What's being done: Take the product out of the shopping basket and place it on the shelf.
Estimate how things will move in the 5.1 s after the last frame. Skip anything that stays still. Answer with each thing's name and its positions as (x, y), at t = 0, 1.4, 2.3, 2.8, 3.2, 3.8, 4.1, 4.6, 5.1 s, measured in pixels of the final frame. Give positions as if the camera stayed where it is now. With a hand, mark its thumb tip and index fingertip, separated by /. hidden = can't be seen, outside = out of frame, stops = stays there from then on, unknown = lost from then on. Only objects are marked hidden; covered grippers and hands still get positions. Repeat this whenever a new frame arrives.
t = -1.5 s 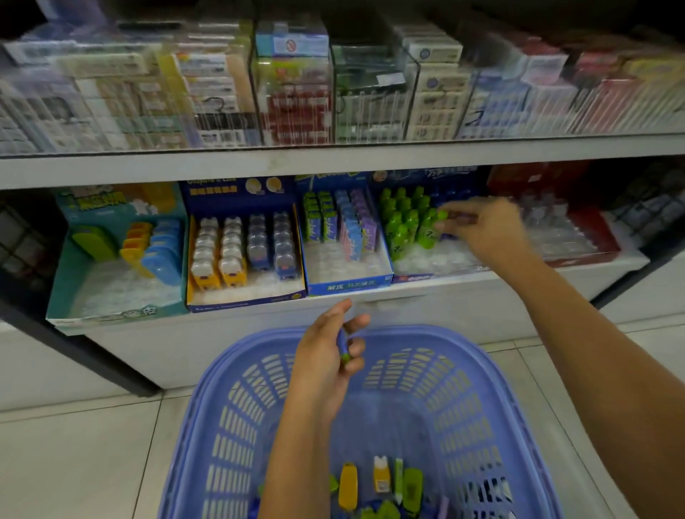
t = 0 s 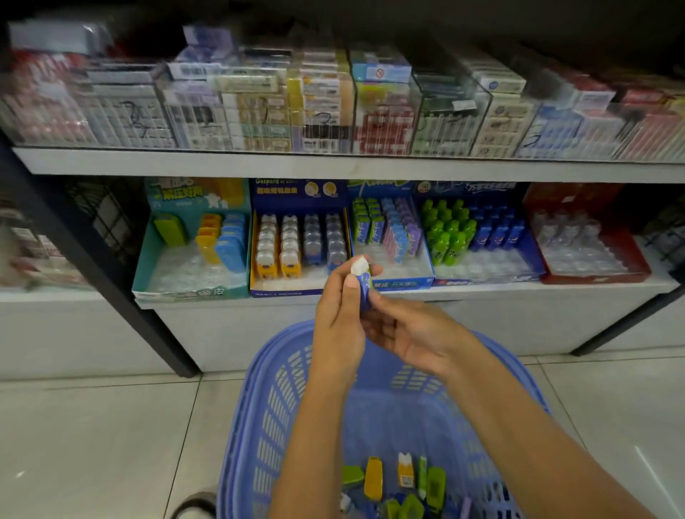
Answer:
blue-green sleeved eraser: (363, 284) (364, 236) stops
orange eraser with white cap: (406, 470) (406, 470) (384, 435) (373, 417) (404, 354) (315, 262) (265, 272) stops
flat yellow eraser case: (374, 478) (374, 478) (374, 478) (363, 437) (354, 364) (271, 334) (248, 334) (248, 328) (212, 310)
flat green eraser case: (352, 474) (352, 474) (345, 430) (341, 405) (326, 357) (249, 332) (227, 334) (225, 335) (195, 333)
left hand: (351, 275)/(372, 261) (380, 307)/(380, 274) (349, 460)/(337, 447) (358, 413)/(358, 429) (354, 349)/(363, 349) (275, 329)/(282, 329) (255, 328)/(261, 327) (256, 327)/(257, 321) (217, 306)/(227, 303)
right hand: (365, 293)/(355, 300) (366, 232)/(367, 223) (369, 463)/(383, 447) (353, 429)/(364, 436) (389, 356)/(374, 349) (313, 250)/(320, 242) (267, 266)/(270, 256) (265, 271)/(272, 265) (236, 320)/(239, 299)

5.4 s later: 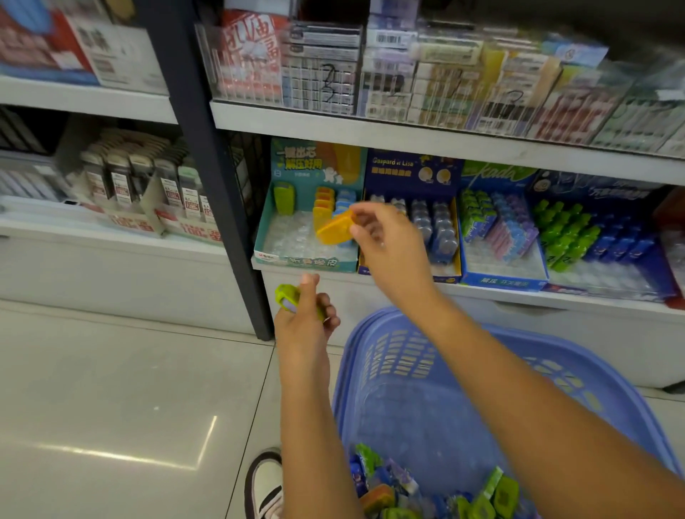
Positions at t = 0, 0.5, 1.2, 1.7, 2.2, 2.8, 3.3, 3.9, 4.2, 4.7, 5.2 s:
flat yellow eraser case: (336, 228) (318, 226) stops
flat green eraser case: (295, 300) (292, 300) (289, 301) (282, 296) (296, 243) (304, 171) (301, 197) stops
flat green eraser case: hidden hidden hidden hidden hidden hidden hidden hidden hidden (479, 509) outside
left hand: (306, 271)/(324, 276) (268, 275)/(315, 282) (270, 279)/(314, 283) (269, 278)/(306, 271) (317, 241)/(305, 221) (330, 261)/(312, 241) (330, 259)/(310, 236) (329, 261)/(310, 238) (342, 262)/(343, 255) (451, 491)/(443, 475) (443, 516)/(425, 497)
right hand: (353, 225)/(349, 210) (320, 213)/(318, 207) (331, 215)/(321, 210) (317, 232)/(309, 206) (297, 244)/(297, 239) (304, 177)/(311, 160) (306, 197)/(307, 179) (313, 193)/(317, 186) (352, 215)/(358, 224) outside/(460, 471) outside/(466, 510)

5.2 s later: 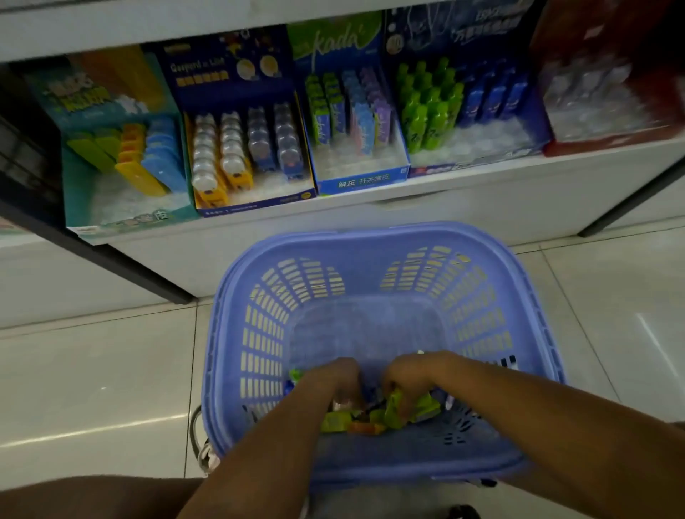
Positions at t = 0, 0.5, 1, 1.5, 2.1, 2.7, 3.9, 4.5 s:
flat green eraser case: (398, 405) (402, 317) (342, 236) (105, 132) (84, 159) (95, 165) (88, 164) (88, 164)
flat green eraser case: (392, 415) (373, 303) (239, 225) (96, 229) (78, 247) (76, 247) (110, 151) (109, 161)
blue eraser with clear cap: hidden (340, 291) (204, 236) (80, 266) (71, 283) (69, 282) (71, 275) (80, 273)
left hand: (367, 407)/(355, 396) (363, 297)/(367, 304) (230, 229)/(240, 226) (86, 240)/(95, 233) (62, 258)/(79, 253) (62, 256)/(74, 250) (71, 249)/(76, 258) (82, 250)/(85, 254)
right hand: (400, 420)/(391, 395) (367, 311)/(366, 299) (328, 201)/(312, 211) (99, 126)/(76, 137) (86, 157)/(75, 131) (80, 147)/(86, 129) (104, 147)/(96, 122) (111, 141)/(121, 151)

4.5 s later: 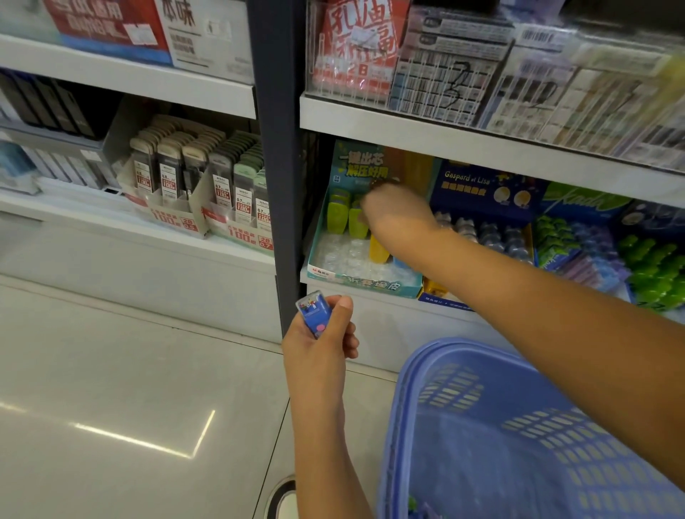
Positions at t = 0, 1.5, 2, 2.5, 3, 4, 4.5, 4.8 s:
blue eraser with clear cap: (315, 312) (496, 276) stops
flat green eraser case: outside outside outside outside outside (550, 393) (511, 357) (526, 354)
blue-green sleeved eraser: outside outside outside outside (544, 517) (609, 367) (587, 255) (586, 256)
blue-green sleeved eraser: outside outside outside hidden hidden (537, 375) (488, 338) (502, 343)
left hand: (344, 299)/(346, 303) (495, 331)/(483, 288) (517, 344)/(516, 322) outside outside (533, 359)/(539, 368) (491, 331)/(495, 319) (509, 330)/(515, 332)
right hand: (375, 209)/(372, 218) (495, 274)/(493, 261) (531, 313)/(529, 297) outside/(519, 505) outside/(549, 512) (606, 365)/(606, 354) (590, 244)/(598, 230) (594, 252)/(595, 239)

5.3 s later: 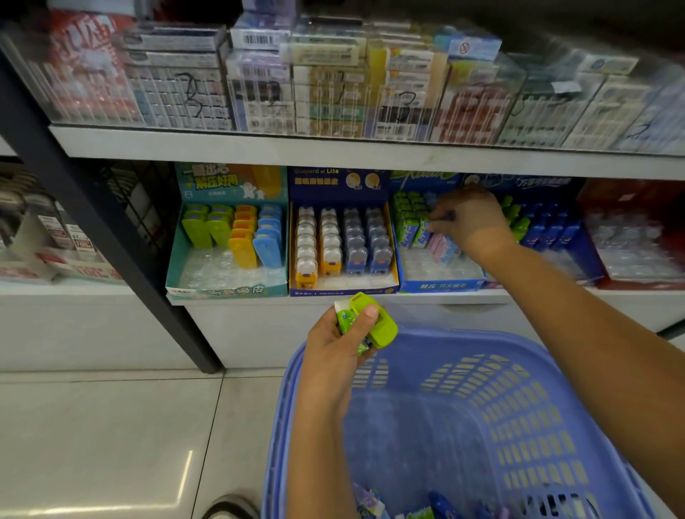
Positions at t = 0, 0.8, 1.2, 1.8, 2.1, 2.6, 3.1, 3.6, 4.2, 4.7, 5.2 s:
flat green eraser case: (376, 320) (428, 361) (400, 333) (374, 317) (374, 316) (373, 315) (296, 297) (214, 234) (220, 238) stops
blue-green sleeved eraser: (348, 320) (409, 338) (481, 245) (418, 235) (414, 232) (410, 239) stops
left hand: (372, 308)/(377, 303) (430, 359)/(431, 353) (406, 321)/(412, 326) (368, 306)/(386, 312) (368, 306)/(384, 311) (367, 304)/(379, 303) (285, 289)/(299, 291) (252, 294)/(236, 270) (253, 293)/(238, 268) (313, 309)/(315, 307) (373, 496)/(370, 478)
right hand: (429, 222)/(432, 216) (404, 344)/(409, 326) (469, 235)/(454, 238) (421, 230)/(415, 215) (417, 224)/(411, 215) (415, 232)/(415, 224) (315, 310)/(294, 289) (212, 232)/(212, 215) (214, 227)/(229, 220) (333, 298)/(336, 300) outside/(414, 490)

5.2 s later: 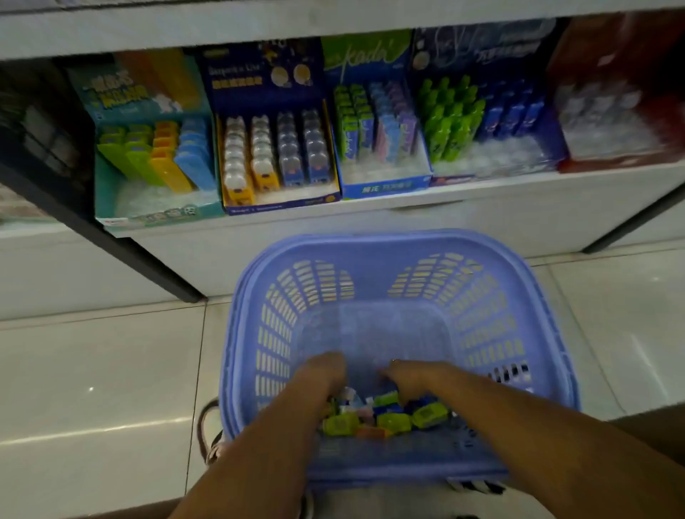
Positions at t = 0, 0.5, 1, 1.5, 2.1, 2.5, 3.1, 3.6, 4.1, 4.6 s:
blue bottle-shaped eraser: (413, 383) (420, 374) (427, 365) (433, 277) (500, 153) (502, 125) stops
blue-green sleeved eraser: (383, 400) (391, 397) (401, 361) (407, 286) (418, 230) (433, 225) (443, 218) (391, 195) (367, 139) (365, 126)
purple-yellow sleeved eraser: hidden hidden (389, 362) (390, 293) (398, 238) (411, 235) (414, 235) (349, 213) (318, 229) (323, 230)
left hand: (342, 386)/(342, 373) (357, 366)/(343, 360) (408, 353)/(404, 359) (417, 281)/(427, 282) (428, 226)/(436, 224) (432, 219)/(448, 219) (434, 214)/(446, 213) (384, 204)/(380, 201) (300, 198)/(338, 208) (315, 208)/(339, 206)
right hand: (400, 404)/(384, 379) (403, 391)/(402, 383) (408, 351)/(400, 341) (414, 247)/(433, 249) (505, 143)/(515, 131) (504, 121)/(507, 106) (492, 135)/(493, 118) (398, 207)/(396, 187) (370, 125)/(365, 118) (372, 113)/(367, 105)

